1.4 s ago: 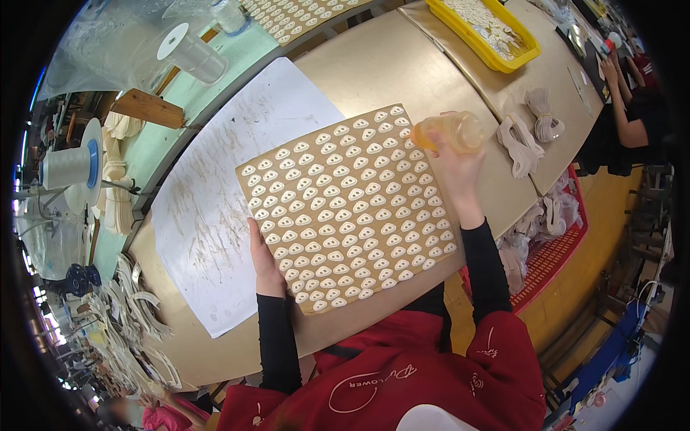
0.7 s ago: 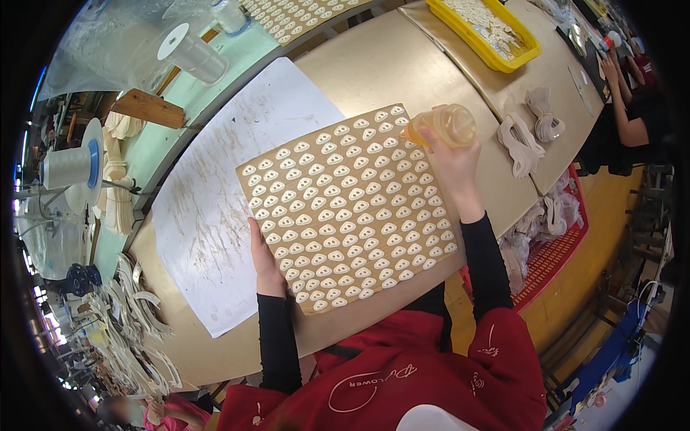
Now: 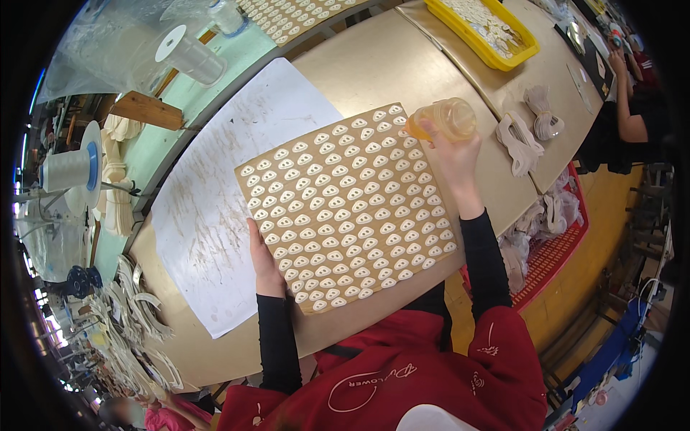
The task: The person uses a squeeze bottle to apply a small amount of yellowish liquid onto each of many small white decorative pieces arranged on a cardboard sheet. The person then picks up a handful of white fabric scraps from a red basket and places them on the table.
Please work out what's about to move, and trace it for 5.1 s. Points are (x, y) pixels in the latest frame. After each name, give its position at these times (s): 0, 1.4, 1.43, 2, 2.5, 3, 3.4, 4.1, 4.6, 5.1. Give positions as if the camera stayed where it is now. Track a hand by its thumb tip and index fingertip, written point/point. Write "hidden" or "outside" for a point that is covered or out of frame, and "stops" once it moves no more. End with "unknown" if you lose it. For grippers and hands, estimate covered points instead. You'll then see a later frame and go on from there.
squeeze bottle with orange nozzle: (442, 122) (452, 120) (453, 120) (454, 121) (467, 118) (479, 117) (465, 120) (455, 122) (450, 124) (442, 124)
right hand: (422, 121)/(430, 114) (435, 117)/(443, 113) (435, 117)/(443, 114) (437, 118)/(443, 116) (464, 109)/(462, 109) (490, 110)/(478, 105) (465, 110)/(458, 113) (445, 116)/(445, 115) (436, 119)/(442, 112) (425, 122)/(434, 109)

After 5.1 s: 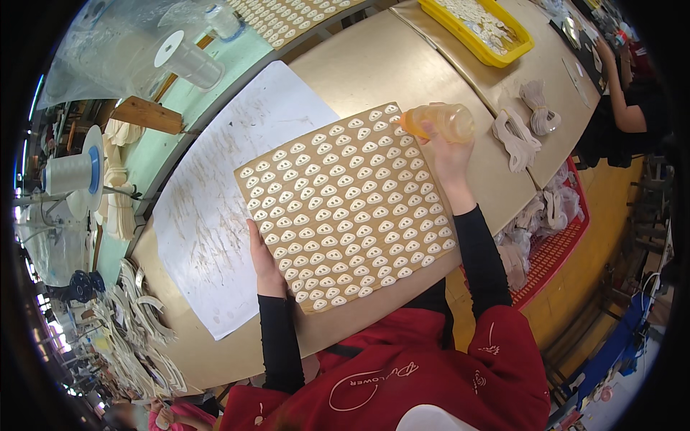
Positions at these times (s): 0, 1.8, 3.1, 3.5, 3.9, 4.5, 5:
squeeze bottle with orange nozzle: (438, 122) (449, 120) (491, 127) (443, 77) (420, 64) (422, 62) (416, 68)
right hand: (421, 120)/(430, 108) (432, 117)/(438, 112) (496, 119)/(486, 105) (440, 68)/(435, 74) (409, 57)/(413, 70) (413, 52)/(415, 66) (403, 60)/(409, 71)

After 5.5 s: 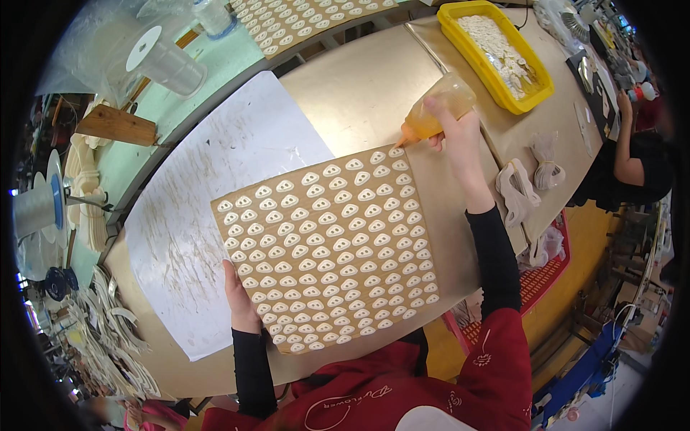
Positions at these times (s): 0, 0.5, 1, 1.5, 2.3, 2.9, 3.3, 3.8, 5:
squeeze bottle with orange nozzle: (438, 110) (452, 115) (448, 123) (453, 129) (447, 137) (448, 139) (469, 134) (449, 133) (486, 225)
right hand: (427, 97)/(426, 112) (443, 104)/(439, 114) (438, 114)/(435, 120) (441, 123)/(441, 124) (431, 135)/(434, 131) (438, 136)/(439, 128) (496, 124)/(463, 116) (476, 121)/(441, 116) (514, 228)/(493, 209)

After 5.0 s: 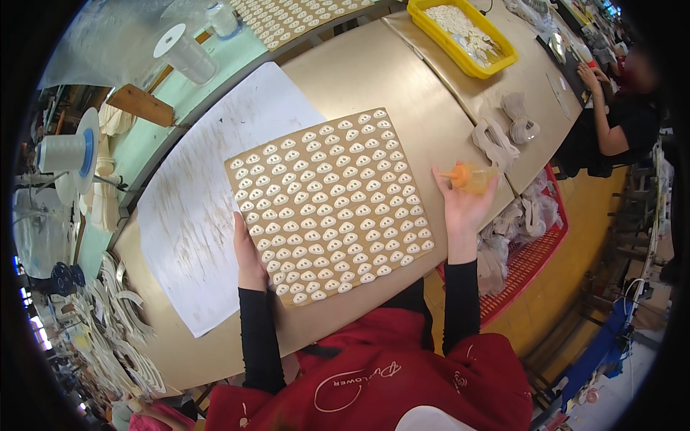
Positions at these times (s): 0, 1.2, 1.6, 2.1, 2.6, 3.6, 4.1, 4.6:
squeeze bottle with orange nozzle: (470, 178) (450, 170) (444, 166) (441, 169) (441, 173) (458, 187) stops
right hand: (497, 176)/(474, 163) (439, 164)/(440, 167) (431, 164)/(433, 160) (426, 166)/(431, 163) (423, 174)/(429, 165) (448, 184)/(460, 171) stops

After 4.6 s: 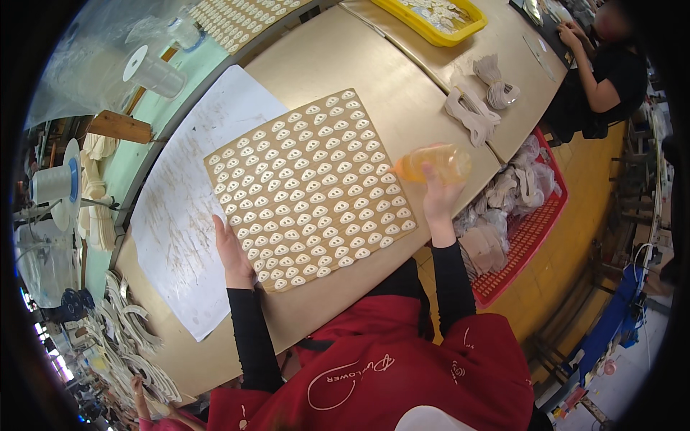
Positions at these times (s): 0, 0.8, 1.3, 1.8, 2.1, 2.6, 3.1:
squeeze bottle with orange nozzle: (431, 165) (432, 159) (475, 162) (480, 182) (489, 190) (494, 200) (469, 198)
right hand: (420, 161)/(434, 148) (421, 155)/(434, 144) (490, 158)/(475, 145) (499, 180)/(479, 164) (505, 191)/(489, 168) (511, 203)/(498, 187) (486, 197)/(473, 175)

